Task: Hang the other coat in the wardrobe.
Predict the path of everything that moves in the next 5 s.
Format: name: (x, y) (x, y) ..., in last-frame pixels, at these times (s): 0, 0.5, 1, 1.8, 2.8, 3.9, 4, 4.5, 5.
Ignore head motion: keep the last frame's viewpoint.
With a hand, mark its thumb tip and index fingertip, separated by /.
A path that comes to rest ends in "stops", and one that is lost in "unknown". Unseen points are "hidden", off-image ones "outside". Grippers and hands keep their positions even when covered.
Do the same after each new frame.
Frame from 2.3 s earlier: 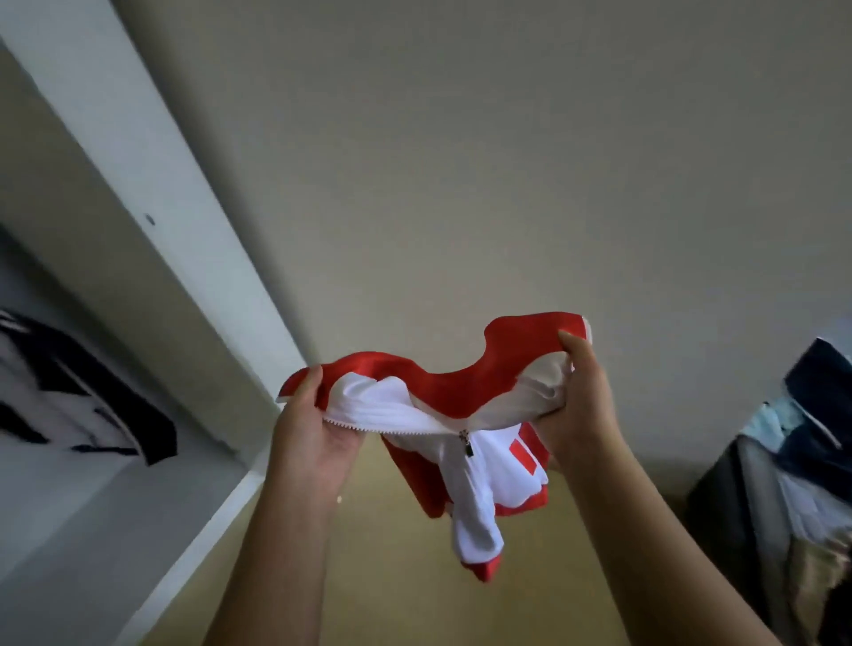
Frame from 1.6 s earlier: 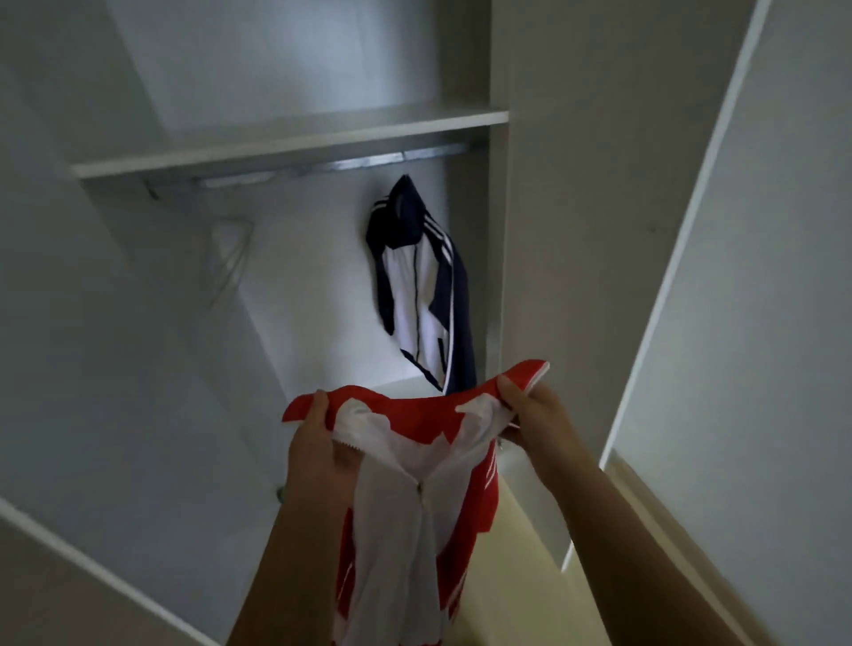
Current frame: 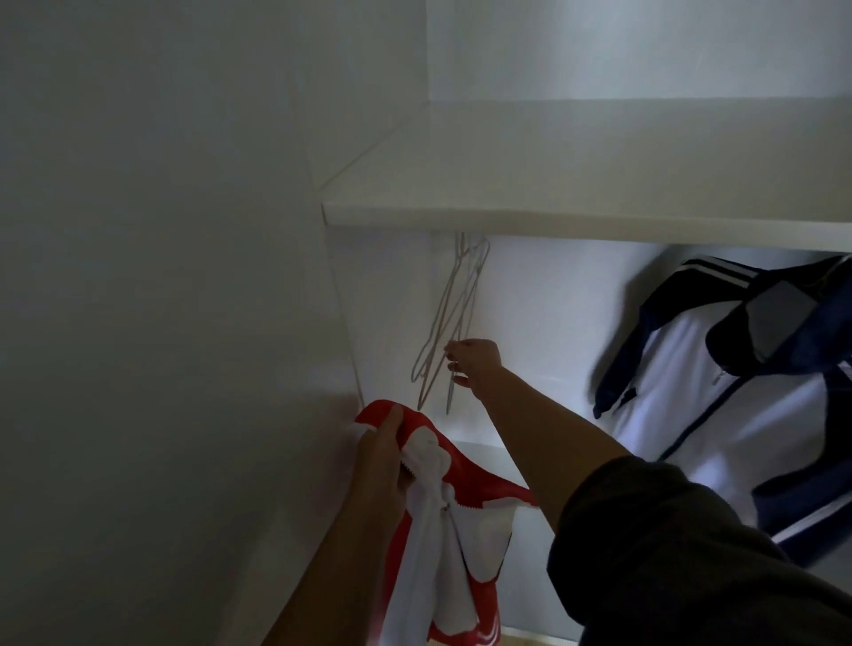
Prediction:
red and white zip jacket: hidden (491, 543) (535, 586) outside outside (801, 644) (772, 592) (695, 436) (681, 401)
white wire hanger: (463, 320) (542, 324) (638, 317) outside outside outside (844, 481) (768, 312) (736, 275)
right hand: (447, 350)/(445, 355) (546, 318)/(526, 330) (650, 316)/(630, 331) outside outside (805, 490)/(812, 527) (783, 468)/(786, 503) (746, 300)/(748, 328) (733, 262)/(722, 284)

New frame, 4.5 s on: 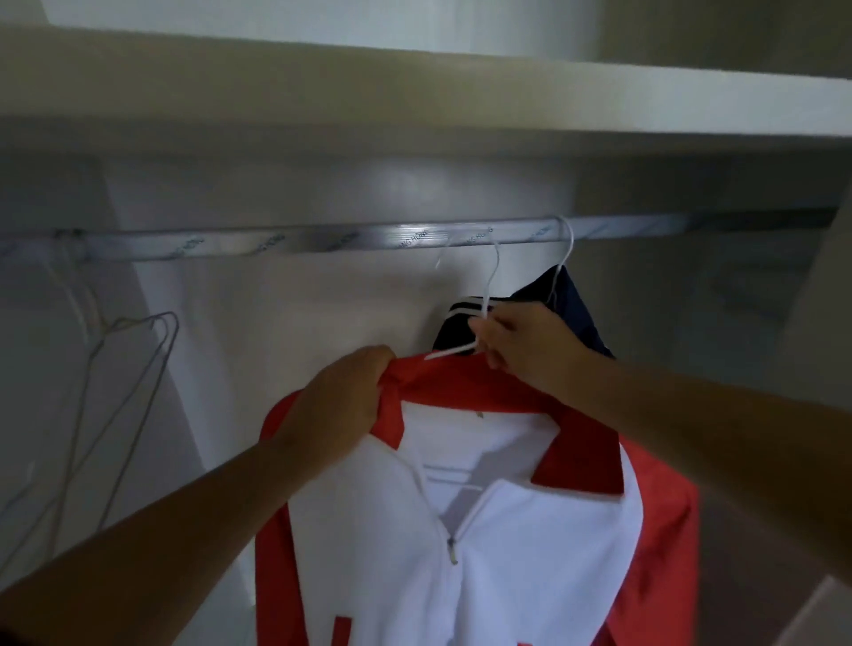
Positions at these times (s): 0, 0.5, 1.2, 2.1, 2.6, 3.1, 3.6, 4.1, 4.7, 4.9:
red and white zip jacket: (466, 526) (453, 468) (510, 461) (506, 466) (509, 522) (469, 486) (488, 463) (499, 470) (488, 471) (473, 473)
white wire hanger: (482, 326) (460, 296) (469, 297) stops
left hand: (383, 376)/(389, 374) (374, 325)/(384, 327) (392, 341)/(400, 337) (390, 443)/(368, 391) (468, 521)/(454, 509) (436, 527)/(430, 519) (523, 343)/(505, 353) (502, 351)/(491, 355) (492, 366)/(493, 369) (477, 377)/(472, 389)
right hand: (474, 322)/(482, 355) (462, 286)/(459, 312) (470, 474)/(468, 480) (483, 506)/(480, 531) (478, 455)/(480, 472) (481, 385)/(478, 425) (590, 457)/(576, 451) (590, 484)/(611, 487) (556, 438)/(576, 460) (564, 452)/(570, 449)

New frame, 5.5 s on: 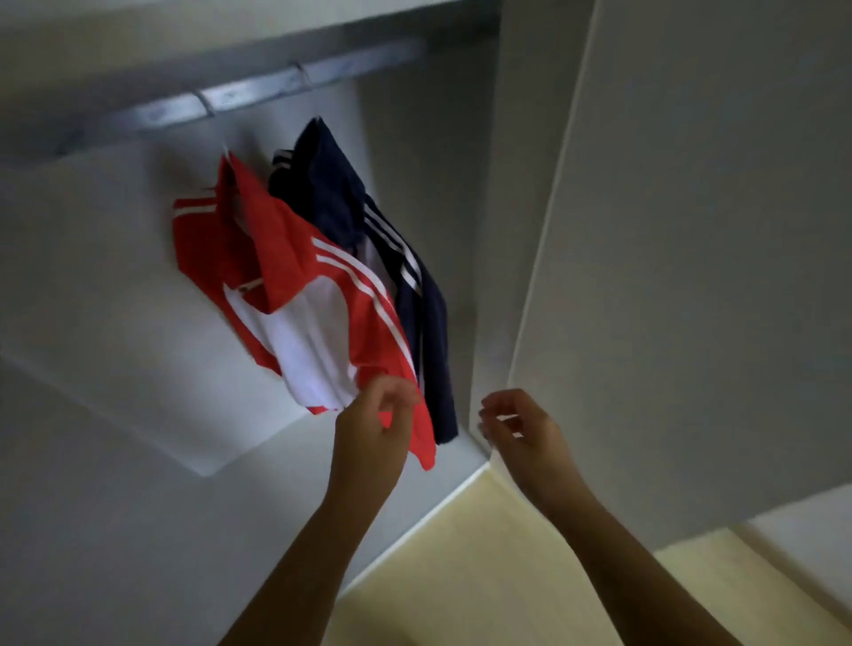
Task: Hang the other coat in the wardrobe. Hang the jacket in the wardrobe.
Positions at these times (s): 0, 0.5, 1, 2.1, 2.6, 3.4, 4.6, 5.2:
left hand: (405, 391)/(412, 382) outside unknown
right hand: (481, 412)/(475, 404) outside unknown

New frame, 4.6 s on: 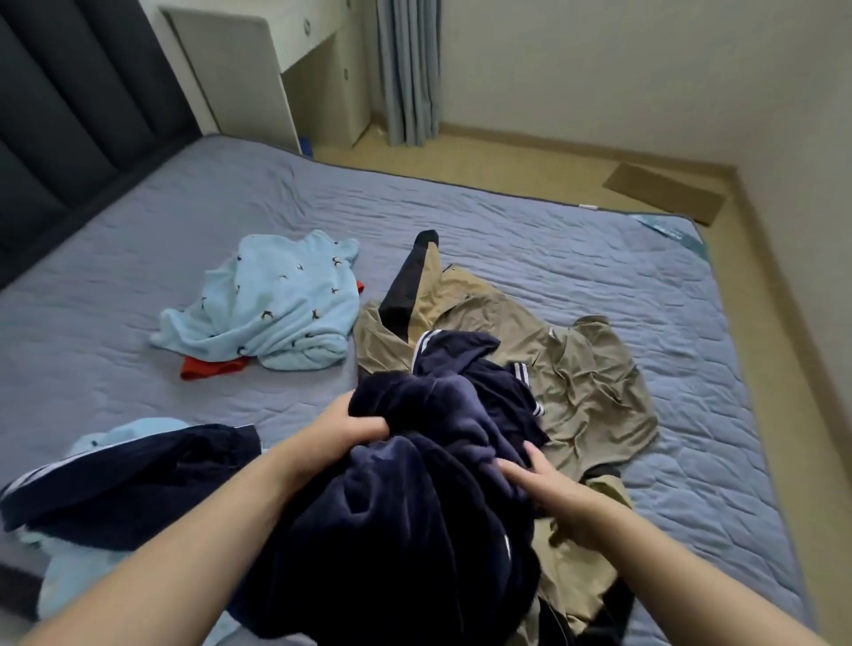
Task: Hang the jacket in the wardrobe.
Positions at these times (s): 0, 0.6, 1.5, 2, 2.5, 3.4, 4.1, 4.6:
navy velvet garment: (399, 513) (268, 259) (269, 276) stops
navy shirt with white-striped cuffs: (479, 373) (479, 373) (471, 393) (491, 433) (541, 501) (219, 351) (205, 495) (205, 495)
taupe hooded zip jacket: (572, 380) (572, 380) (572, 380) (572, 380) (572, 380) (572, 380) (572, 380) (513, 419)
left hand: (386, 436)/(395, 420) (311, 361)/(280, 305) (425, 544)/(399, 479) (448, 509)/(437, 471) (527, 470)/(517, 462) outside (351, 519)/(351, 503) (477, 578)/(471, 567)
right hand: (482, 464)/(499, 444) (376, 373)/(396, 342) (483, 442)/(487, 422) (520, 464)/(521, 467) (608, 454)/(597, 474) (92, 288)/(93, 281) (466, 526)/(461, 531) (529, 623)/(519, 602)

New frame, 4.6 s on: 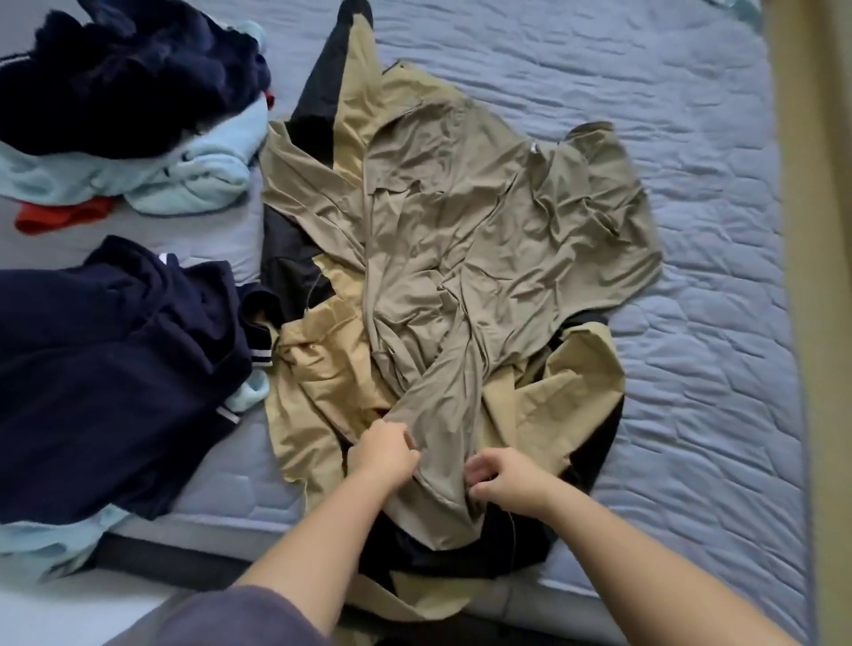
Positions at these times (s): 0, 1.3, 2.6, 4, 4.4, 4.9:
taupe hooded zip jacket: (479, 266) (501, 346) (541, 340) outside outside hidden
left hand: (415, 446)/(410, 435) (470, 605)/(445, 578) (530, 361)/(546, 371) unknown
right hand: (476, 492)/(468, 469) (704, 575)/(671, 539) (826, 466)/(837, 448) unknown

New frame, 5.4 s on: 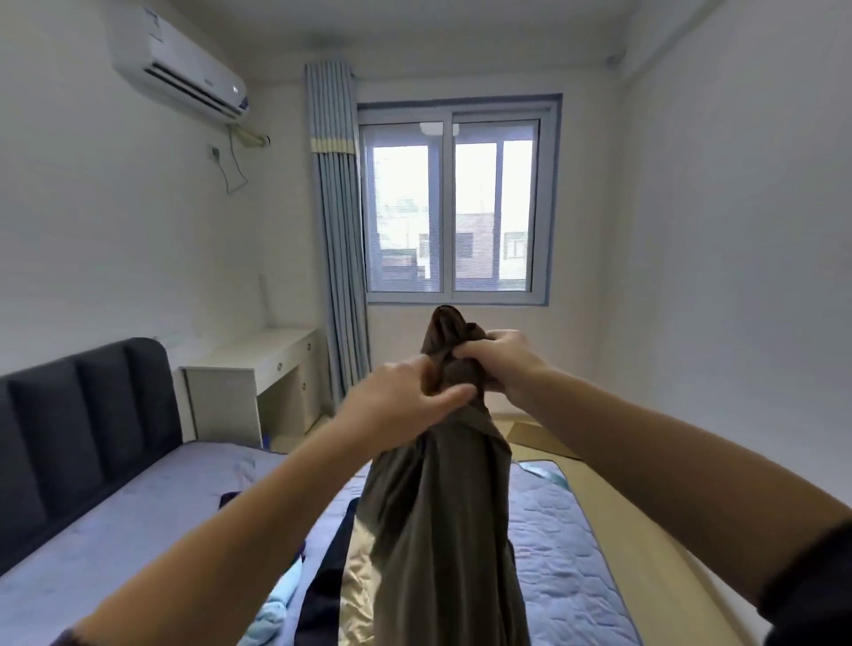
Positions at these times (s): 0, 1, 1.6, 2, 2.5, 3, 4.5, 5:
taupe hooded zip jacket: (442, 506) (472, 495) (488, 487) (464, 567) outside outside outside outside
left hand: (469, 386)/(439, 385) (273, 366)/(275, 366) (356, 355)/(367, 343) (426, 443)/(411, 398) outside outside outside outside
right hand: (451, 353)/(453, 350) (668, 349)/(660, 354) (623, 337)/(600, 342) (491, 453)/(497, 418) outside outside outside outside

